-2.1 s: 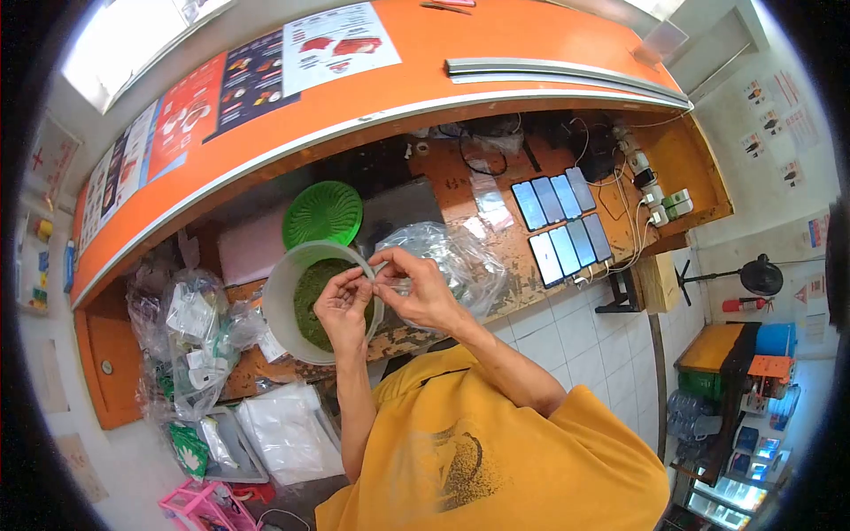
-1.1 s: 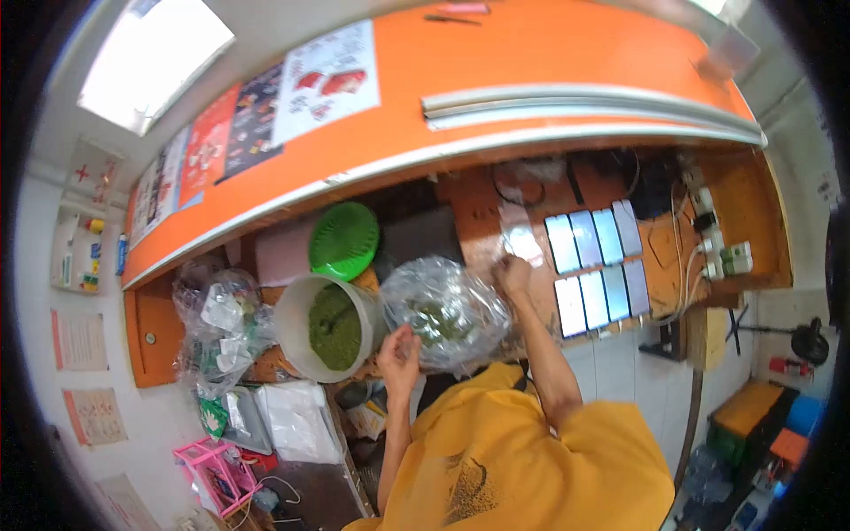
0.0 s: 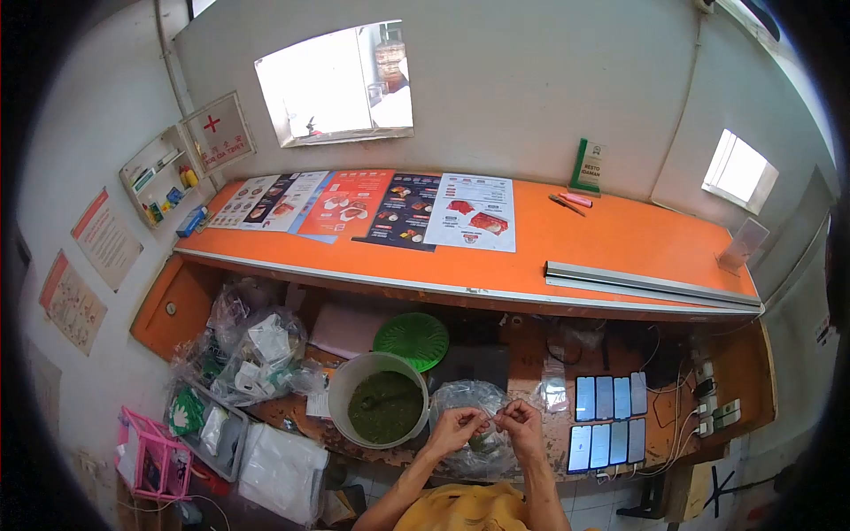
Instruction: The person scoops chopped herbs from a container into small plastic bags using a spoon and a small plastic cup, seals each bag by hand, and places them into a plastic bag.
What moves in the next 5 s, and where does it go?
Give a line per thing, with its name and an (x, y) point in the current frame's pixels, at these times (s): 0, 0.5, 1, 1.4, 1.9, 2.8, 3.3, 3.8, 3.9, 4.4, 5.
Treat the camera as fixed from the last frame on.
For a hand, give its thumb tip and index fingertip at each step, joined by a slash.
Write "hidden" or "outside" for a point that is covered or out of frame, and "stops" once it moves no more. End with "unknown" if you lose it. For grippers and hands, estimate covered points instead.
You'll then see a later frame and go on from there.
small clear zip bag: (491, 423) (489, 429) (478, 427) (468, 401) (451, 416) (339, 493) (332, 490) (325, 488) (323, 488) (325, 449) (373, 396)
dark long-handled spoon: (379, 398) (379, 398) (379, 398) (379, 398) (379, 398) (384, 399) hidden hidden hidden (405, 412) (397, 395)
left hand: (484, 415)/(488, 417) (484, 424)/(487, 425) (475, 425)/(468, 424) (451, 399)/(443, 377) (452, 436)/(439, 386) (351, 487)/(326, 473) unknown
right hand: (496, 417)/(502, 414) (495, 419)/(501, 418) (486, 415)/(488, 411) (483, 398)/(489, 388) (459, 426)/(460, 405) (397, 395)/(395, 394) unknown

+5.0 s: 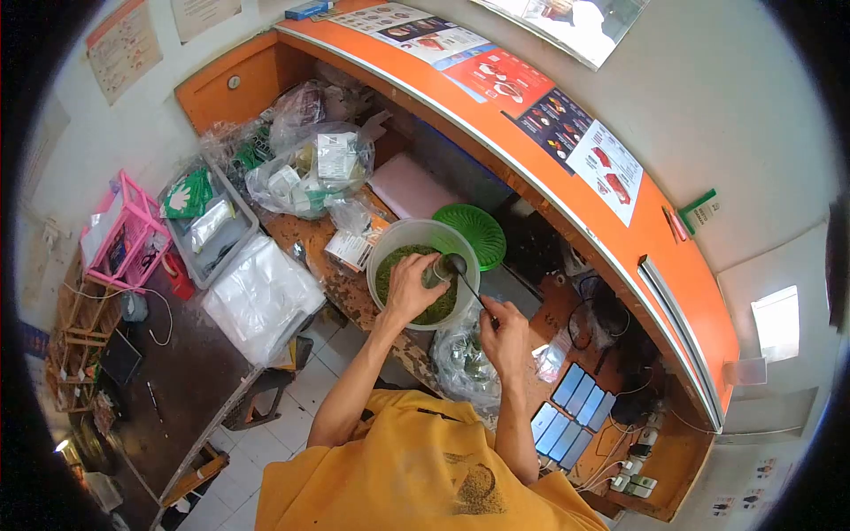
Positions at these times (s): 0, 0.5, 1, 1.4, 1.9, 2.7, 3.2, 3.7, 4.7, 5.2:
small clear zip bag: (438, 271) (420, 264) (432, 277) (434, 275) (390, 294) (258, 401) (296, 447) (290, 436) (495, 367) (478, 373)
dark long-handled spoon: (469, 284) (460, 274) hidden hidden hidden hidden hidden hidden (425, 287) (425, 287)
left hand: (445, 284)/(437, 256) (433, 274)/(420, 249) (439, 287)/(436, 257) (442, 288)/(433, 258) (405, 303)/(385, 274) (269, 389)/(237, 384) (309, 445)/(276, 450) (288, 446)/(280, 441) (487, 351)/(481, 350) (477, 361)/(469, 361)
right hand: (488, 314)/(486, 297) (473, 300)/(473, 285) (446, 265)/(449, 256) (474, 258)/(469, 255) (629, 513)/(585, 519) (266, 372)/(259, 363) (313, 439)/(299, 431) (305, 437)/(297, 434) (504, 369)/(503, 365) (485, 381)/(490, 381)

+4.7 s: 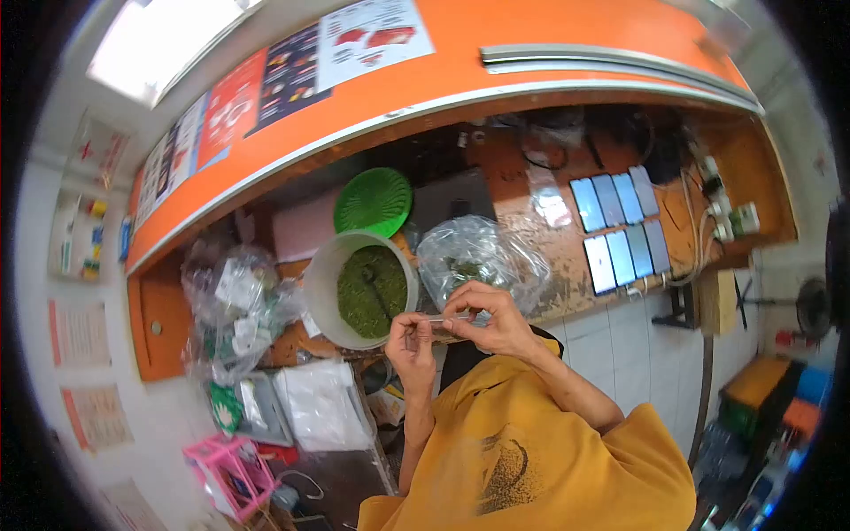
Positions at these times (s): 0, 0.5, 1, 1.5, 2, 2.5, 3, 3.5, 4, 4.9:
small clear zip bag: hidden hidden hidden hidden (553, 219) (537, 240) (406, 316) (372, 325) (417, 336) (434, 336)
left hand: (424, 320)/(423, 320) (438, 325)/(435, 328) (488, 268)/(471, 242) (499, 275)/(479, 256) (509, 265)/(502, 251) (468, 293)/(474, 286) (405, 316)/(412, 311) (378, 323)/(382, 324) (429, 330)/(421, 330) (417, 343)/(418, 308)
right hand: (450, 321)/(450, 316) (456, 338)/(462, 332) (587, 312)/(593, 307) (554, 219)/(560, 220) (557, 225)/(557, 226) (546, 257)/(549, 258) (416, 328)/(418, 323) (378, 345)/(378, 326) (428, 347)/(428, 335) (450, 351)/(454, 338)

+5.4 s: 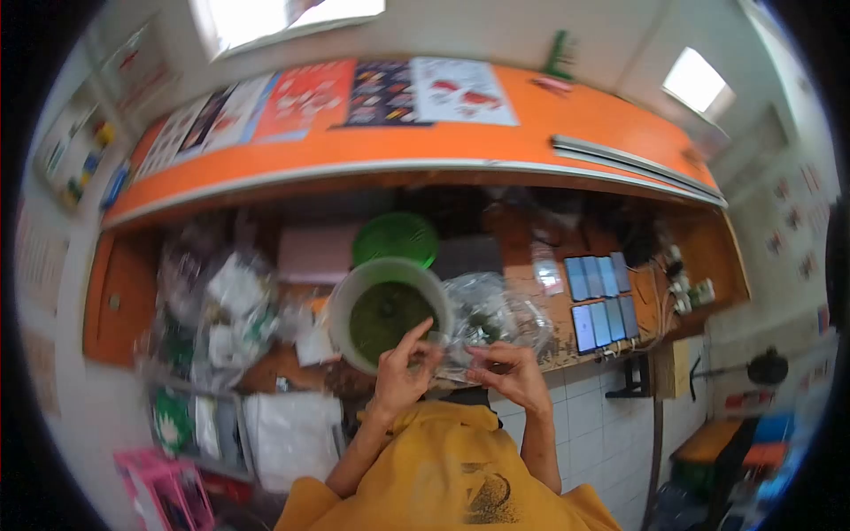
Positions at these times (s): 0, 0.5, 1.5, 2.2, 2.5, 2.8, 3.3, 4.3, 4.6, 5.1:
small clear zip bag: (453, 357) (415, 392) (324, 435) (442, 518) outside outside outside outside hidden hidden
left hand: (442, 363)/(426, 321) (422, 408)/(409, 370) (345, 431)/(306, 414) (446, 506)/(414, 522) outside unknown
right hand: (474, 373)/(468, 353) (421, 401)/(412, 381) (396, 316)/(396, 313) (388, 326)/(387, 308) (383, 316)/(380, 302) (382, 311)/(376, 300) (385, 309)/(376, 297) (388, 328)/(382, 316) (389, 329)/(381, 316) (381, 322)/(376, 311)

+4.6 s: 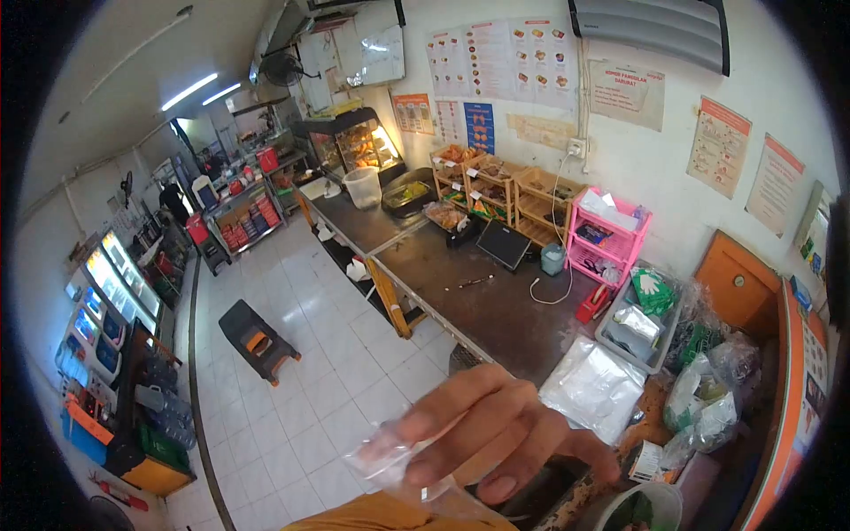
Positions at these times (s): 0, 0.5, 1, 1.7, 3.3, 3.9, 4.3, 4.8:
small clear zip bag: (396, 467) (341, 496) (387, 468) (499, 465) (552, 489) (537, 497) (552, 502) (578, 499)
left hand: (354, 438)/(392, 448) (286, 473)/(282, 472) (301, 478)/(304, 453) (492, 470)/(512, 441) (547, 498)/(572, 475) (534, 498)/(552, 474) (547, 507)/(568, 483) (571, 511)/(595, 485)
right hand: (628, 522)/(638, 522) (631, 519)/(638, 519) (630, 526)/(639, 529) (626, 525)/(632, 527) outside outside outside outside

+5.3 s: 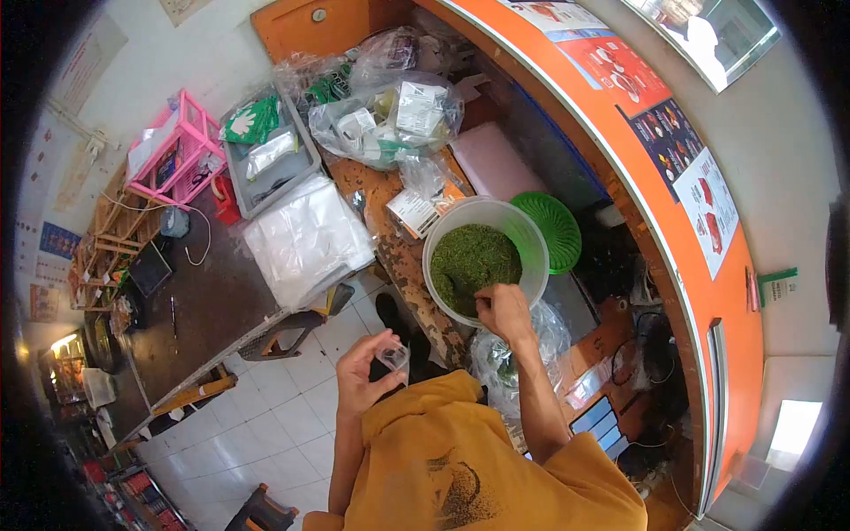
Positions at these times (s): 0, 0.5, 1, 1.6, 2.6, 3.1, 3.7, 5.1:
small clear zip bag: (393, 357) (399, 347) (403, 326) (479, 257) (480, 271) (379, 337) (367, 358) (488, 376)
dark long-handled spoon: (465, 293) (474, 288) (488, 287) (524, 269) hidden hidden hidden (514, 296)
left hand: (405, 374)/(388, 331) (413, 365)/(395, 319) (419, 346)/(395, 295) (493, 271)/(481, 223) (472, 283)/(455, 235) (366, 337)/(373, 321) (348, 371)/(349, 360) (468, 358)/(477, 323)
right hand: (484, 301)/(479, 294) (493, 296)/(491, 286) (507, 300)/(502, 292) (545, 296)/(545, 283) (489, 282)/(490, 275) (378, 338)/(378, 326) (383, 343)/(377, 339) (495, 378)/(499, 374)

